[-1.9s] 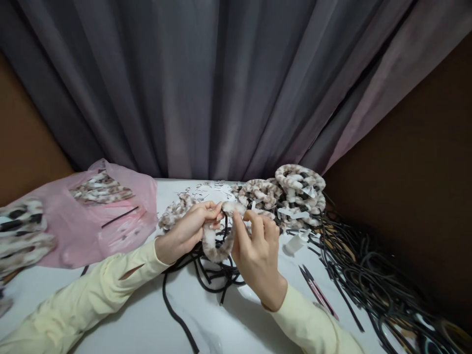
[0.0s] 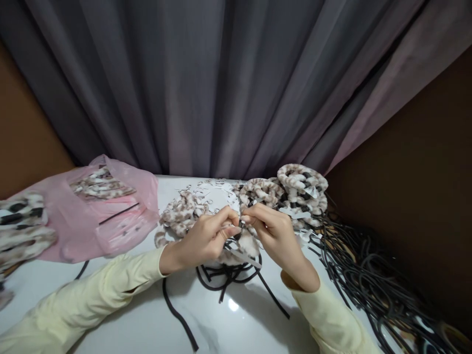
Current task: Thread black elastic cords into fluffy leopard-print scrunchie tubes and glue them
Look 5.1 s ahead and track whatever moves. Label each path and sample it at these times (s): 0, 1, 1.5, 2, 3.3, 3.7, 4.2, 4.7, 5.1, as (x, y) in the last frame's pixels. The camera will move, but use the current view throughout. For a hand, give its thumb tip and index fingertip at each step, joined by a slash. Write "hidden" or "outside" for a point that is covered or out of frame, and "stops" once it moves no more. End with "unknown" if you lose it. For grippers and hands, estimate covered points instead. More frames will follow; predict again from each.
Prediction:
fluffy leopard-print scrunchie ring: (240, 250) (222, 250) (233, 239) (219, 242) (224, 256) (227, 244) (222, 238) (218, 232) (222, 231)
black elastic cord: (241, 222) (231, 220) (236, 221) (229, 220) (236, 224) (231, 225) (227, 226) (223, 208) (225, 218)
left hand: (235, 225)/(235, 229) (231, 210)/(226, 218) (232, 226)/(235, 232) (229, 199)/(220, 211) (230, 218)/(224, 229) (229, 216)/(229, 222) (229, 208)/(225, 215) (226, 198)/(218, 207) (226, 207)/(226, 207)
right hand: (248, 214)/(243, 223) (237, 226)/(230, 217) (241, 224)/(232, 223) (241, 237)/(229, 229) (245, 219)/(241, 227) (236, 213)/(238, 222) (243, 209)/(237, 206) (223, 226)/(220, 213) (224, 222)/(227, 237)

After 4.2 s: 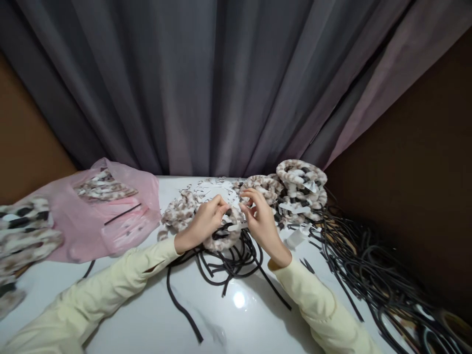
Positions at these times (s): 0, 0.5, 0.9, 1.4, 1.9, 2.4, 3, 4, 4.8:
fluffy leopard-print scrunchie ring: (223, 234) (219, 229) (223, 227) (225, 231) (226, 244) (229, 243) (220, 225) (227, 226) (233, 216)
black elastic cord: (227, 222) (223, 205) (225, 215) (229, 218) (233, 217) (236, 218) (225, 203) (231, 208) (232, 207)
left hand: (229, 205)/(225, 212) (226, 196)/(218, 205) (226, 204)/(226, 204) (228, 209)/(229, 214) (232, 210)/(230, 219) (236, 211)/(231, 217) (230, 202)/(220, 204) (232, 198)/(226, 210) (222, 210)/(228, 211)
right hand: (243, 206)/(237, 203) (223, 223)/(220, 210) (225, 219)/(228, 233) (238, 233)/(232, 238) (243, 213)/(236, 221) (245, 210)/(234, 214) (225, 222)/(220, 214) (234, 216)/(230, 227) (228, 219)/(221, 225)

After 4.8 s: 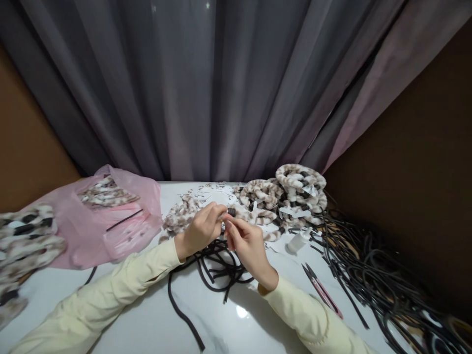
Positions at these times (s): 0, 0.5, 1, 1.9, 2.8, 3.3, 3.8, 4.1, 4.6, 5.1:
fluffy leopard-print scrunchie ring: (232, 220) (232, 223) (231, 248) (232, 241) (231, 237) (239, 216) (241, 230) (224, 235) (220, 231) (240, 223)
black elastic cord: (232, 211) (229, 220) (239, 222) (235, 216) (232, 211) (231, 208) (236, 221) (225, 206) (226, 209) (237, 219)
left hand: (222, 215)/(228, 216) (226, 212)/(228, 218) (234, 221)/(232, 230) (234, 211)/(228, 218) (230, 206)/(224, 211) (226, 211)/(224, 216) (228, 226)/(230, 231) (226, 209)/(220, 212) (229, 214)/(221, 213) (234, 214)/(229, 219)
right hand: (227, 223)/(221, 230) (239, 228)/(232, 230) (245, 215)/(237, 219) unknown

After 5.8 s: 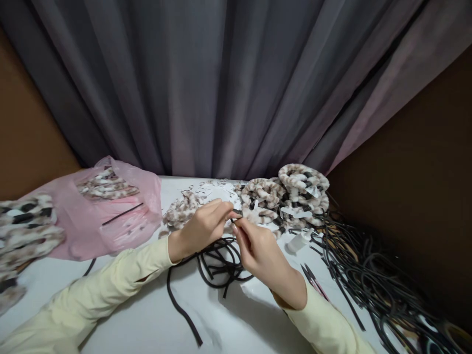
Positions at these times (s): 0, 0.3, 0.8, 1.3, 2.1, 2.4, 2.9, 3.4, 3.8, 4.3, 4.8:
fluffy leopard-print scrunchie ring: (236, 222) (226, 244) (226, 254) (242, 250) (217, 260) (215, 267) (234, 249) (235, 262) (232, 265) (233, 265) (225, 263)
black elastic cord: (237, 216) (238, 220) (244, 217) (247, 242) (243, 284) (244, 304) (241, 275) (238, 270) (241, 268) (242, 277) (234, 274)
left hand: (228, 213)/(233, 220) (236, 213)/(232, 224) (243, 220)/(237, 222) (237, 242)/(242, 253) (230, 303)/(226, 313) (231, 327)/(227, 319) (236, 277)/(233, 280) (233, 266)/(232, 277) (232, 262)/(231, 273) (235, 283)/(232, 288) (232, 296)/(226, 300)
right hand: (236, 231)/(237, 242) (249, 225)/(241, 231) (248, 211)/(255, 225) (236, 225)/(248, 240) (239, 294)/(237, 303) (247, 324)/(230, 322) (245, 283)/(235, 273) (254, 283)/(237, 274) (254, 290)/(241, 283) (252, 282)/(255, 291) (241, 282)/(246, 286)

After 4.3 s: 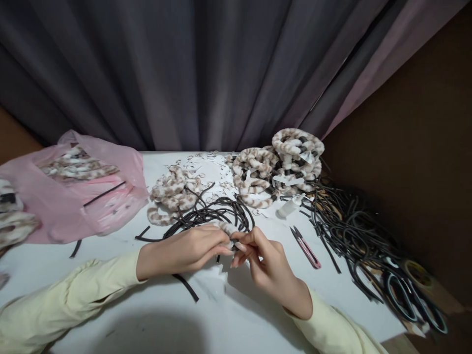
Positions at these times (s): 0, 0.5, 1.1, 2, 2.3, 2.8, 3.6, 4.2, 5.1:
fluffy leopard-print scrunchie ring: (224, 234) (216, 233) (216, 233) (223, 223) (221, 220) (218, 221) stops
black elastic cord: (233, 244) (225, 242) (227, 253) (237, 229) (235, 229) stops
left hand: (226, 249)/(224, 254) (224, 261)/(219, 265) (222, 274)/(217, 284) (242, 231)/(236, 244) (243, 234)/(233, 239) (240, 233)/(232, 238) (239, 230)/(235, 241) (241, 230)/(237, 245) (238, 223)/(237, 231)
right hand: (243, 247)/(245, 255) (232, 248)/(237, 251) (227, 259)/(228, 262) (242, 234)/(237, 221) (238, 243)/(229, 225) (237, 240)/(232, 226) (240, 241)/(233, 233) (241, 239)/(233, 235) (236, 234)/(234, 245)

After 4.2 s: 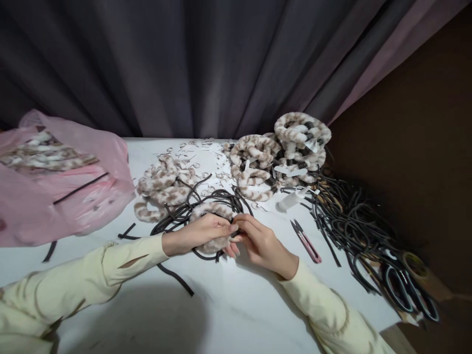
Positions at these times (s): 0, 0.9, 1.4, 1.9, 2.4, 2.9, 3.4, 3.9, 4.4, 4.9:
fluffy leopard-print scrunchie ring: (214, 222) (214, 219) (213, 220) (210, 214) stops
black elastic cord: (235, 230) (232, 229) (233, 232) (230, 216) (229, 212) (228, 214) stops
small translucent glue bottle: (288, 203) (288, 203) (288, 203) (288, 203) (286, 195) (261, 226) (267, 224) (262, 226) stops
left hand: (240, 228)/(236, 242) (237, 220)/(236, 227) (237, 222)/(232, 229) (232, 213)/(226, 220) stops
right hand: (239, 237)/(231, 233) (234, 231)/(232, 242) (236, 232)/(231, 241) (291, 207)/(299, 215) (281, 203)/(277, 198) (256, 228)/(257, 224) (257, 226)/(262, 219) (253, 225)/(260, 224) stops

